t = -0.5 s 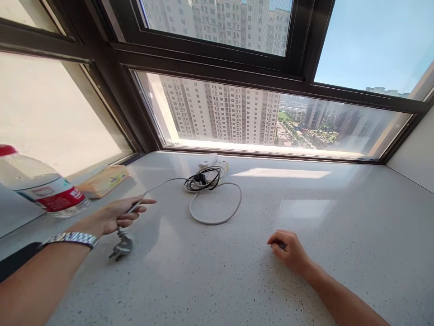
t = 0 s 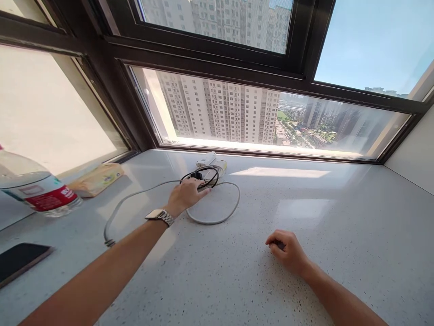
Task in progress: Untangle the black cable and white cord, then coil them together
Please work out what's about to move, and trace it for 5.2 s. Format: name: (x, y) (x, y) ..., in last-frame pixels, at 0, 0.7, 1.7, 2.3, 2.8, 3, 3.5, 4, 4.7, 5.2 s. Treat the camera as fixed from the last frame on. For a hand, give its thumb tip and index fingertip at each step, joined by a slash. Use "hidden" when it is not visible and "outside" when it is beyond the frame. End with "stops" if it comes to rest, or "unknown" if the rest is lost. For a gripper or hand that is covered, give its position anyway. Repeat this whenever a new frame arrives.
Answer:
white cord with plug and power strip: (203, 197) (198, 197) (217, 196) (208, 209) (223, 213) (221, 213) (221, 212) (218, 212) (219, 213) (215, 214)
black cable with cream power strip: (205, 177) (205, 174) (262, 189) (257, 209) (258, 207) (258, 207) (265, 204) (261, 192) (254, 193) (254, 191)
left hand: (210, 188)/(204, 184) (197, 181)/(199, 178) (201, 200)/(201, 199) (226, 180)/(221, 184) (243, 183)/(239, 188) (239, 185)/(242, 176) (256, 216)/(258, 211) (253, 195)/(251, 195) (251, 188)/(247, 196) (248, 192)/(243, 194)
right hand: (272, 245)/(266, 248) (270, 233)/(267, 236) (275, 188)/(277, 195) (269, 201)/(272, 209) (270, 200)/(279, 200) (271, 202)/(276, 201) (277, 184)/(279, 188) (283, 183)/(284, 188) (282, 187)/(284, 198) (266, 197)/(272, 208)

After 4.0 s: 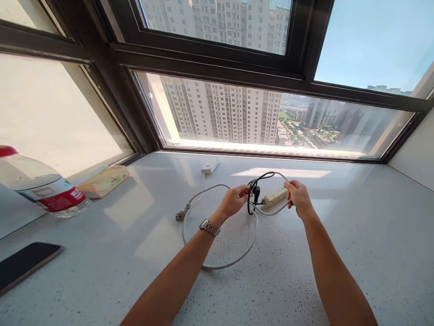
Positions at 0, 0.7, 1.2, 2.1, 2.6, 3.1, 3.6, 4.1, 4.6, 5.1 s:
white cord with plug and power strip: (220, 213) (221, 213) (217, 214) (206, 210) (203, 210) (204, 209) (199, 211) (198, 210) (195, 206) (196, 210)
black cable with cream power strip: (261, 193) (254, 194) (254, 191) (254, 192) (257, 194) (260, 200) (258, 201) (255, 200) (256, 201) (266, 194)
left hand: (254, 195)/(252, 196) (252, 189)/(249, 197) (249, 192)/(244, 195) (245, 193)/(250, 186) (245, 193)/(248, 189) (245, 186)/(247, 192) (244, 194)/(242, 202) (244, 189)/(246, 190) (240, 191)/(249, 192) (239, 211)/(242, 207)
right hand: (284, 183)/(285, 188) (283, 187)/(285, 199) (267, 197)/(273, 208) (245, 218)/(244, 206) (251, 211)/(249, 213) (255, 204)/(255, 190) (253, 205)/(255, 194) (248, 207)/(254, 202) (250, 210)/(256, 213) (266, 199)/(267, 204)

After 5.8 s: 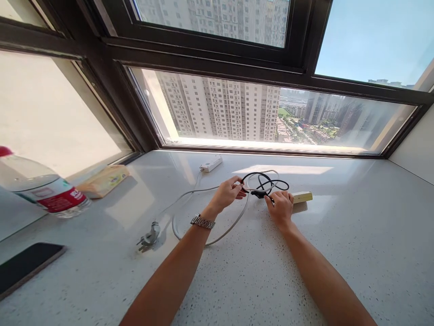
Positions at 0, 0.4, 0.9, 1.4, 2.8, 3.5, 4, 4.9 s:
left hand: (247, 185)/(244, 186) (246, 181)/(244, 183) (244, 180)/(243, 181) (242, 179)/(241, 180) (243, 178)/(241, 180) (242, 175)/(242, 177) (243, 174)/(247, 174) (256, 182)/(257, 189)
right hand: (266, 195)/(268, 200) (265, 198)/(266, 199) (261, 202)/(263, 200) (261, 200)/(262, 203) (262, 198)/(263, 199) (263, 200)/(265, 204) (267, 203)/(268, 208) (262, 207)/(267, 215)

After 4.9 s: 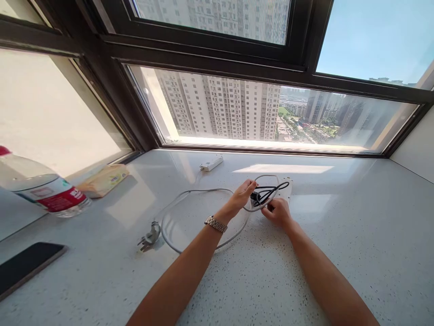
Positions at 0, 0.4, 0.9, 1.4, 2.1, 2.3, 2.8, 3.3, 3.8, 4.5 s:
white cord with plug and power strip: (202, 206) (202, 206) (203, 205) (203, 204) (202, 200) (203, 199) (204, 200) (205, 201) (206, 196) (191, 196)
black cable with cream power strip: (271, 193) (273, 186) (273, 183) (267, 181) (270, 185) (277, 186) (275, 189) (276, 189) (280, 189) (281, 194)
left hand: (257, 181)/(258, 188) (262, 185)/(258, 187) (269, 206)/(262, 173) (246, 173)/(248, 177) (197, 156)/(201, 159) (198, 157)/(201, 160) (215, 158)/(218, 160) (224, 159)/(228, 162) (181, 146)/(174, 171) (155, 171)/(155, 171)
right hand: (263, 206)/(268, 214) (274, 196)/(268, 196) (272, 198)/(272, 185) (267, 200)/(271, 211) (294, 197)/(294, 196) (300, 196)/(300, 189) (261, 198)/(265, 190) (256, 199)/(254, 196) (272, 188)/(274, 178) (263, 207)/(278, 215)

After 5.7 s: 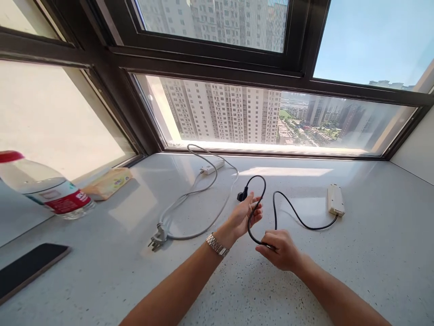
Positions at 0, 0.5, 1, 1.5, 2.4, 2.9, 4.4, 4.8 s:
black cable with cream power strip: (278, 208) (282, 211) (294, 202) (290, 211) (262, 211) (265, 214) (221, 189) (210, 193)
left hand: (254, 192)/(261, 197) (221, 170)/(227, 172) (238, 184)/(235, 184) (236, 193)/(231, 187) (158, 164)/(168, 165) (227, 162)/(228, 177) (211, 160)/(209, 186) (174, 153)/(181, 187)
right hand: (257, 245)/(268, 253) (276, 215)/(282, 223) (299, 207)/(302, 209) (297, 217)/(303, 222) (281, 224)/(287, 235) (288, 228)/(305, 241) (273, 198)/(277, 206) (278, 200)/(290, 204)

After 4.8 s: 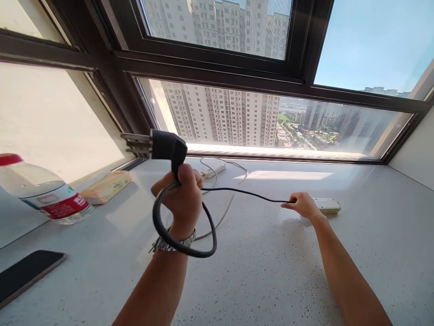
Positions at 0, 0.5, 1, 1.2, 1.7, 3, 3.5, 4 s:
black cable with cream power strip: (214, 197) (257, 222) (271, 233) (279, 235) (239, 218) (267, 219) (339, 221) (380, 222)
left hand: (182, 157)/(187, 191) (249, 183)/(233, 196) (277, 216)/(265, 209) (290, 228)/(270, 212) (255, 185)/(259, 200) (263, 195)/(275, 203) (205, 215)/(205, 217) (188, 219)/(180, 210)
right hand: (280, 205)/(292, 208) (279, 202)/(297, 217) (297, 182)/(287, 202) (305, 180)/(290, 197) (269, 198)/(271, 187) (263, 214)/(262, 216) unknown

